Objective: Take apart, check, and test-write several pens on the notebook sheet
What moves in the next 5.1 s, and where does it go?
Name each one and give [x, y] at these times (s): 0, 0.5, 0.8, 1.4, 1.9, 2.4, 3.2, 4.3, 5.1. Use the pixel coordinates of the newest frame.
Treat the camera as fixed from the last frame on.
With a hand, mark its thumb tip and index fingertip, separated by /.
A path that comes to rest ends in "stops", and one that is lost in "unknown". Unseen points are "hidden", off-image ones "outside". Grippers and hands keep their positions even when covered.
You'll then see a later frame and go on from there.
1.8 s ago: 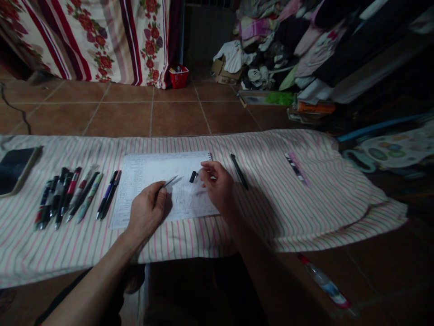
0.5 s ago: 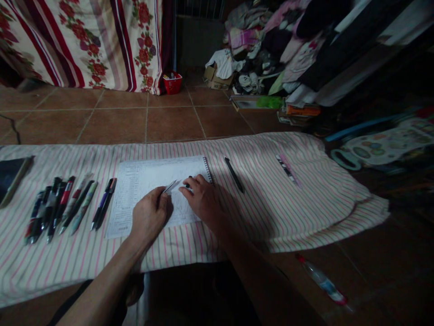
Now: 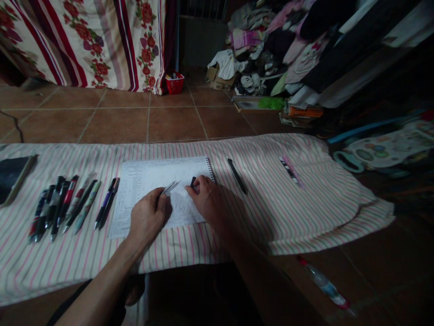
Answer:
left hand: [164, 194]/[165, 190] [164, 194]/[164, 190] [164, 194]/[164, 190] [163, 193]/[164, 190] [162, 194]/[163, 190] [162, 194]/[163, 190] [166, 195]/[165, 190] [173, 197]/[173, 189] [172, 197]/[173, 190]
right hand: [188, 187]/[195, 185] [189, 184]/[195, 187] [190, 186]/[195, 187] [185, 184]/[187, 186] [196, 179]/[194, 171] [188, 181]/[185, 176] [189, 177]/[197, 171] [192, 176]/[192, 174] [188, 178]/[190, 174]

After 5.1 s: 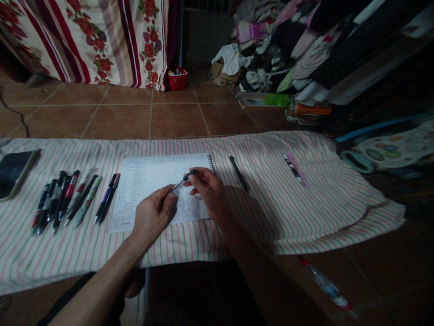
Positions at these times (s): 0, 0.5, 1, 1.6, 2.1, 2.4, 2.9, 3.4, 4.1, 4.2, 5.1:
black pen body with refill: [173, 189] [173, 189] [172, 189] [171, 190] [168, 193] [166, 194] [166, 195] [167, 194] [168, 194] [168, 193] [176, 191]
black pen grip section: [190, 174] [189, 175] [188, 175] [186, 178] [184, 180] [183, 181] [181, 183] [181, 184] [180, 183] [180, 183] [183, 177]
left hand: [172, 194]/[173, 187] [172, 194]/[172, 187] [171, 194]/[172, 188] [171, 194]/[172, 187] [172, 195]/[173, 189] [170, 196]/[174, 191] [172, 195]/[175, 194] [172, 195]/[176, 196] [172, 195]/[177, 194] [171, 194]/[176, 194] [180, 190]/[182, 200]
right hand: [188, 175]/[190, 171] [187, 176]/[190, 171] [187, 177]/[191, 171] [184, 179]/[188, 172] [182, 182]/[186, 175] [181, 184]/[184, 176] [179, 187]/[181, 179] [178, 187]/[178, 181] [176, 187]/[177, 185] [176, 187]/[176, 184] [180, 180]/[176, 172]

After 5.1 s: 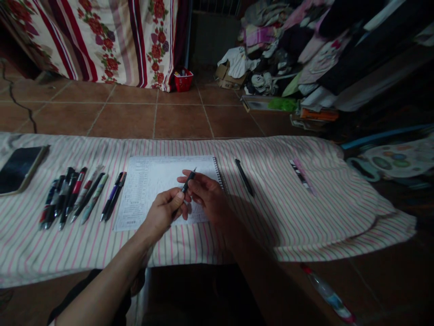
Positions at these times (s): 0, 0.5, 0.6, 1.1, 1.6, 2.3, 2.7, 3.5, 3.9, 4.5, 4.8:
left hand: [188, 191]/[188, 202] [186, 192]/[185, 200] [184, 194]/[185, 201] [184, 195]/[186, 198] [185, 196]/[184, 206] [184, 198]/[185, 203] [186, 195]/[185, 207] [183, 199]/[184, 203] [184, 196]/[181, 207] [179, 198]/[181, 197] [181, 198]/[183, 203]
right hand: [188, 181]/[183, 173] [183, 182]/[182, 182] [183, 183]/[182, 183] [185, 183]/[186, 187] [186, 185]/[183, 184] [186, 184]/[190, 192] [189, 183]/[184, 180] [186, 185]/[189, 188] [186, 186]/[182, 182] stops

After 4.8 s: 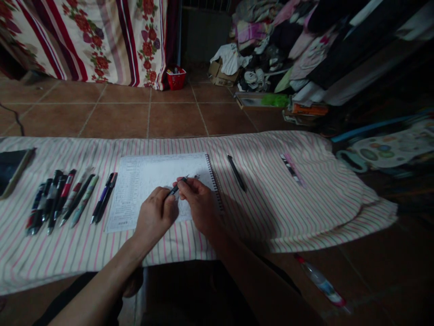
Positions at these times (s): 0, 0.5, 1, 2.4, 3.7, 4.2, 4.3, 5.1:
right hand: [179, 182]/[176, 181] [178, 183]/[175, 180] [179, 182]/[180, 185] [179, 182]/[180, 185] [194, 172]/[191, 169] [199, 178]/[194, 175] stops

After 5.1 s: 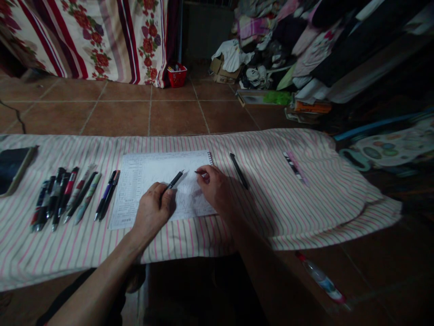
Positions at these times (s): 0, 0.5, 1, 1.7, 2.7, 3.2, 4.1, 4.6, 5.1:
small pen tip cone: [197, 172] [198, 167] [201, 164] [197, 166] [196, 169] [194, 171] stops
right hand: [199, 176]/[196, 173] [199, 171]/[196, 168] [203, 167]/[201, 164] [200, 167]/[199, 165] [199, 168]/[197, 167] [198, 169]/[194, 168] stops

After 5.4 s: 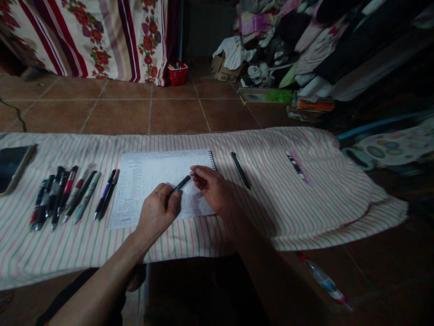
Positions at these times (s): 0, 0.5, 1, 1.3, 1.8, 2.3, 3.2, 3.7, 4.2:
left hand: [178, 192]/[178, 197] [178, 192]/[178, 197] [178, 192]/[177, 197] [177, 192]/[176, 194] [177, 192]/[176, 191] [175, 191]/[175, 190] [174, 191]/[173, 188] [174, 191]/[174, 188] [171, 190]/[170, 187]
right hand: [197, 170]/[194, 168] [194, 170]/[191, 169] [192, 172]/[188, 170] [190, 173]/[186, 172] [188, 175]/[186, 173] [189, 176]/[189, 171] [190, 179]/[193, 184] [191, 176]/[196, 188] [190, 177]/[189, 173]

